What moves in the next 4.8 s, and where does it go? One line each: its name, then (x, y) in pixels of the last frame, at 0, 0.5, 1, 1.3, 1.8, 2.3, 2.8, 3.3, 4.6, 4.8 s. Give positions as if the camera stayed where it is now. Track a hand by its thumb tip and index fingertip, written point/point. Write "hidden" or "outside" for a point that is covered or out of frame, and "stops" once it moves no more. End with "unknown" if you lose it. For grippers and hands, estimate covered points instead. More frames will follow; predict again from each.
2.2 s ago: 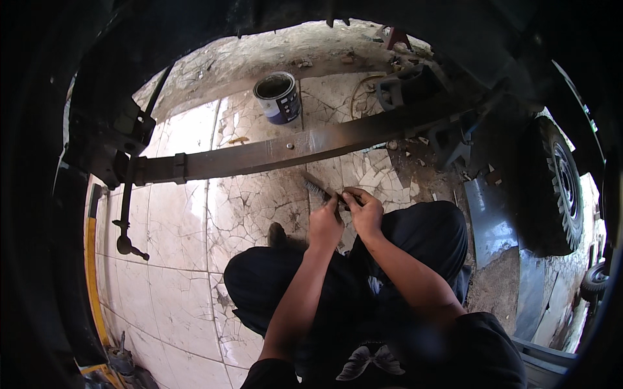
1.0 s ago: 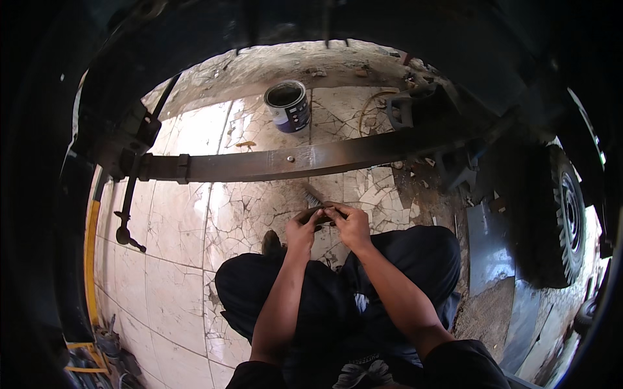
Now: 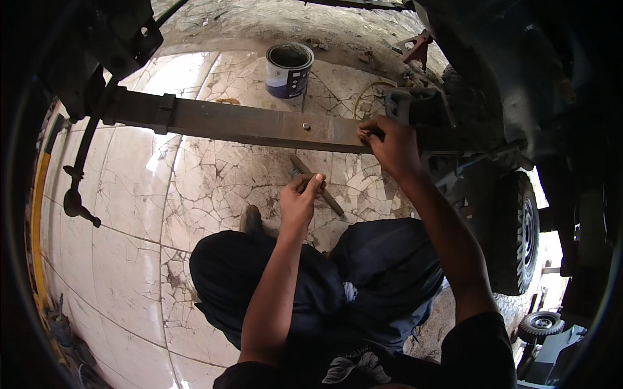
small thin metal scraper: (362, 133) (363, 128) (373, 142) (370, 143) (380, 115) (365, 132) (365, 125) (368, 132) (362, 115) (378, 133)
left hand: (320, 173)/(322, 177) (311, 171)/(316, 172) (327, 158)/(320, 139) (317, 123)/(302, 103) (276, 119)/(278, 104) (324, 145)/(312, 120) (331, 144)/(305, 108) (332, 144)/(305, 108) (307, 101)/(292, 108) (304, 103)/(289, 104)
right hand: (361, 133)/(361, 125) (365, 131)/(365, 125) (373, 143)/(372, 136) (370, 145)/(370, 136) (382, 125)/(382, 111) (365, 136)/(366, 125) (364, 129)/(365, 120) (364, 135)/(367, 126) (359, 121)/(359, 111) (375, 137)/(374, 128)

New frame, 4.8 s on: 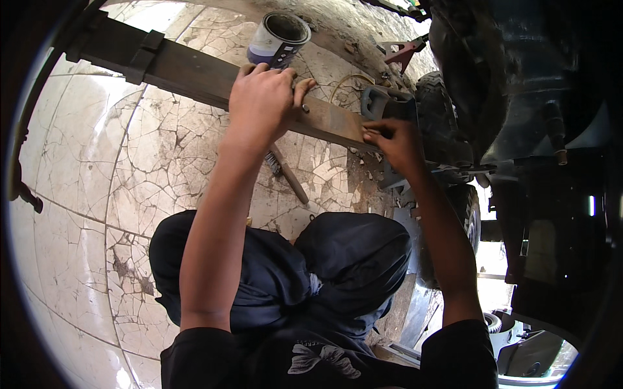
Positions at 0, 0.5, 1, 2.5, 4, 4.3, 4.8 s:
small thin metal scraper: (369, 130) (356, 122) (359, 131) (350, 110) (334, 118) (333, 98) (330, 169)
left hand: (312, 83)/(291, 78) (315, 90)/(293, 78) (324, 96)/(289, 80) (314, 90)/(306, 84) (306, 78)/(288, 69) (306, 79)/(285, 74) (303, 117)/(299, 100)
right hand: (365, 134)/(365, 124) (354, 126)/(357, 118) (355, 132)/(360, 125) (350, 115)/(355, 110) (332, 121)/(336, 115) (325, 101)/(330, 99) (325, 171)/(328, 166)

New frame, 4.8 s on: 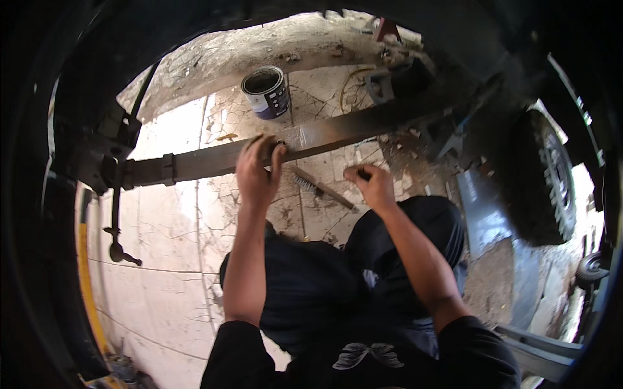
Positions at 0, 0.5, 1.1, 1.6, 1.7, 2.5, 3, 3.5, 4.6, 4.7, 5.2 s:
small thin metal scraper: (350, 172) (313, 182) (311, 187) (313, 188) (311, 190) (314, 192) (316, 195) (318, 190) (320, 192) (318, 190) (313, 195)
left hand: (285, 149)/(277, 139) (310, 197)/(303, 183) (307, 194)/(302, 184) (308, 196)/(306, 186) (307, 197)/(306, 189) (311, 197)/(312, 198) (315, 203)/(315, 202) (317, 198)/(319, 195) (316, 198)/(316, 194) (316, 196)/(317, 196) (306, 198)/(304, 191)
right hand: (345, 176)/(349, 171) (315, 182)/(319, 184) (315, 184)/(315, 183) (317, 188)/(321, 178) (318, 189)/(321, 180) (316, 191)/(320, 185) (318, 195)/(321, 192) (323, 191)/(326, 188) (322, 191)/(322, 187) (322, 187)/(322, 182) (320, 200)/(320, 191)

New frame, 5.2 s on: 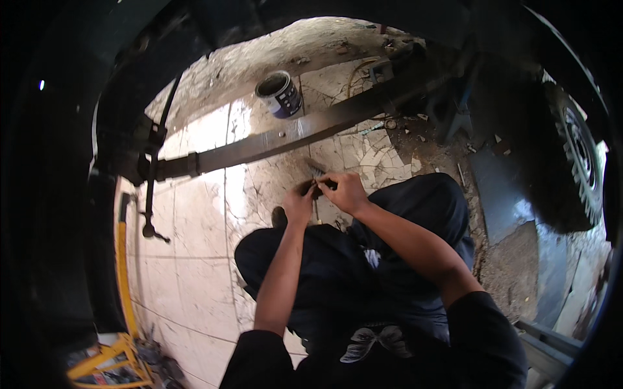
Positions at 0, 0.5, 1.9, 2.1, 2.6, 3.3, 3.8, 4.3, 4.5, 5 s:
small thin metal scraper: (316, 183) (322, 182) (325, 177) (335, 166) (339, 120) (336, 108) (335, 104) (338, 106) (343, 121) (339, 122)
left hand: (311, 186)/(310, 180) (328, 195)/(323, 179) (321, 179)/(319, 175) (325, 172)/(318, 170) (293, 126)/(284, 119) (285, 124)/(281, 125) (286, 125)/(281, 124) (290, 127)/(279, 124) stops
right hand: (320, 185)/(321, 178) (325, 185)/(327, 178) (331, 173)/(326, 173) (341, 158)/(340, 153) (338, 124)/(335, 116) (338, 110)/(339, 105) (341, 107)/(339, 101) (338, 107)/(341, 104) (343, 119)/(343, 114) (339, 122)/(339, 116)

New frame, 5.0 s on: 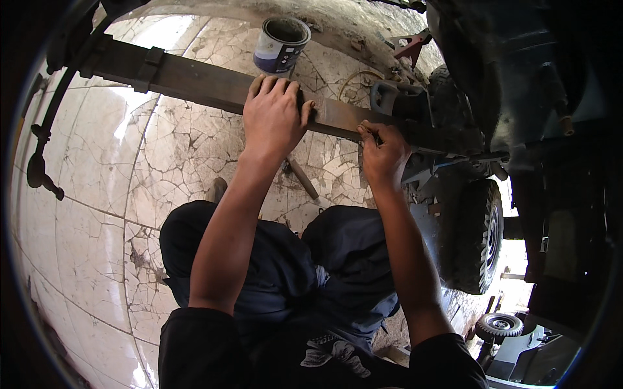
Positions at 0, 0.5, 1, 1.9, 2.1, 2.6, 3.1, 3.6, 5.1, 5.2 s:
wooden-handled wire brush: (298, 172) (298, 172) (298, 172) (298, 172) (304, 166) (291, 175) (395, 187) (356, 127) (401, 149) (381, 141)
small thin metal scraper: (363, 128) (356, 124) (365, 130) (267, 177) (265, 162) (284, 157) (290, 159) hidden (286, 162) (286, 161)
left hand: (310, 101)/(297, 84) (308, 102)/(296, 83) (310, 105)/(298, 83) (263, 164)/(273, 168) (268, 152)/(275, 159) (252, 145)/(258, 154) (273, 141)/(274, 155) (292, 144)/(292, 158) (252, 138)/(256, 151) (256, 139)/(260, 151)
right hand: (363, 128)/(368, 124) (356, 124)/(361, 119) (365, 132)/(368, 125) (296, 182)/(297, 170) (299, 182)/(301, 165) (285, 172)/(280, 177) (386, 202)/(387, 184) (340, 150)/(358, 122) (380, 166)/(400, 143) (360, 162)/(379, 136)

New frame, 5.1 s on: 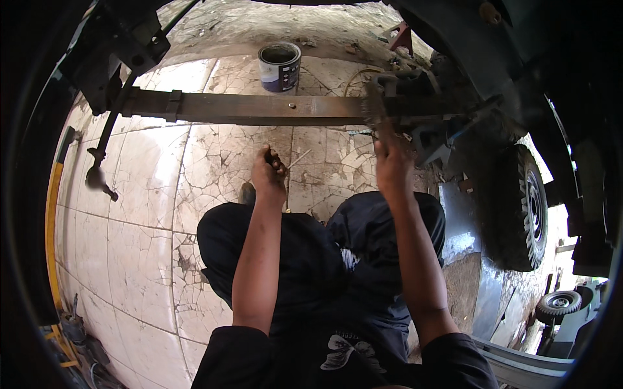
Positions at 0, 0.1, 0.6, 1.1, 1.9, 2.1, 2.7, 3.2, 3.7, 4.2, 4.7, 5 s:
wooden-handled wire brush: (381, 119) (362, 117) (349, 122) (324, 108) (295, 91) (296, 105) (311, 114) (307, 104) (296, 96) (282, 98) (259, 89) (268, 115)
small thin metal scraper: (298, 159) (298, 159) (294, 160) (296, 161) hidden hidden (286, 171) (290, 165) (285, 167) hidden hidden hidden
left hand: (265, 145)/(271, 155) (269, 146)/(274, 155) (261, 149)/(265, 159) (264, 151)/(269, 160) (270, 150)/(274, 160) (263, 151)/(268, 159) (262, 155)/(266, 163) (266, 151)/(271, 160) (262, 145)/(268, 153) (200, 160)/(204, 169) (205, 158)/(210, 166) (192, 167)/(199, 177)
right hand: (376, 142)/(386, 117) (357, 143)/(368, 117) (346, 150)/(358, 121) (321, 132)/(333, 107) (288, 115)/(300, 89) (292, 134)/(302, 102) (307, 135)/(318, 110) (309, 129)/(317, 102) (297, 122)/(308, 97) (276, 122)/(290, 95) (254, 113)/(269, 86) (263, 143)/(278, 112)

